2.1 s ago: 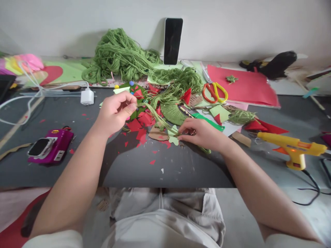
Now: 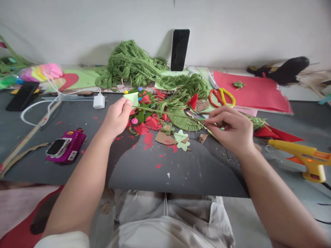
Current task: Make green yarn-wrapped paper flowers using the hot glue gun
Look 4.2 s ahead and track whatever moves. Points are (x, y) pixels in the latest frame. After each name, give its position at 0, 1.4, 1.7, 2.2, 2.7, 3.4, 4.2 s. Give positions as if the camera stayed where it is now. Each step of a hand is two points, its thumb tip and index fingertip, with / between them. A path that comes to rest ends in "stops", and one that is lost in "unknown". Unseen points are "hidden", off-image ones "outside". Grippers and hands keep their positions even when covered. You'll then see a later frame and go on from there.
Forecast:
left hand: (131, 103)/(128, 112) (138, 109)/(131, 114) (136, 108)/(128, 119) (137, 111)/(132, 118) (141, 110)/(131, 105) (140, 114)/(135, 106) (139, 104)/(136, 105)
right hand: (204, 121)/(207, 126) (210, 118)/(216, 123) (210, 118)/(215, 124) (208, 119)/(213, 124) stops

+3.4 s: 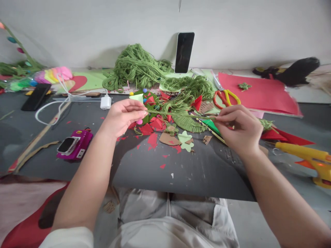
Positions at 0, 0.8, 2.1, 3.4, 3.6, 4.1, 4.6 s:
left hand: (145, 114)/(141, 107) (145, 105)/(142, 106) (147, 104)/(139, 116) (148, 113)/(146, 111) (148, 112)/(146, 111) (144, 109)/(143, 105) (145, 109)/(143, 110)

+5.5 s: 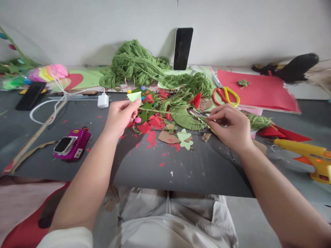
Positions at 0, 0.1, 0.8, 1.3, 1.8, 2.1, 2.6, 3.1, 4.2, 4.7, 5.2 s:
twisted green yarn strand: (173, 114) (173, 114) (174, 112) (175, 112) (174, 114) (173, 120) (173, 113) (174, 115) (164, 115) stops
left hand: (141, 101)/(136, 115) (141, 101)/(135, 116) (139, 106)/(131, 112) (138, 107)/(134, 116) (141, 102)/(136, 115) (146, 102)/(139, 117) (141, 100)/(133, 115) (144, 102)/(137, 116) (132, 102)/(123, 113) (129, 101)/(121, 112) (128, 100)/(120, 111)
right hand: (207, 120)/(211, 123) (207, 120)/(211, 123) (211, 117)/(216, 123) (213, 115)/(217, 119) (209, 117)/(211, 121) (204, 119)/(208, 124) (206, 118)/(210, 122) (206, 119)/(210, 121) (199, 127)/(202, 127) (201, 126)/(203, 127) (209, 124)/(208, 121)

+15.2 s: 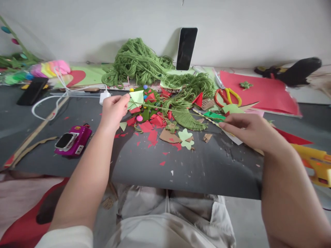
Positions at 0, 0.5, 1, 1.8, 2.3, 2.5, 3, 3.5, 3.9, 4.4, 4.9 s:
twisted green yarn strand: (175, 112) (180, 113) (180, 115) (180, 114) (179, 107) (177, 111) (171, 112) (181, 146) (186, 151) (207, 153) (172, 150)
left hand: (130, 97)/(124, 108) (135, 99)/(128, 110) (139, 100)/(131, 111) (138, 100)/(130, 111) (133, 97)/(125, 109) (132, 97)/(125, 109) (130, 95)/(123, 107) (140, 129)/(129, 142) (145, 142)/(132, 154) (215, 148)/(211, 149) (222, 150)/(218, 154)
right hand: (218, 125)/(227, 130) (225, 116)/(232, 129) (226, 112)/(229, 126) (225, 112)/(224, 119) (225, 111)/(225, 112) (223, 113)/(222, 112) (213, 122)/(213, 120) (229, 151)/(226, 152) (230, 156)/(227, 157) (235, 155)/(227, 155) (235, 153)/(226, 151)

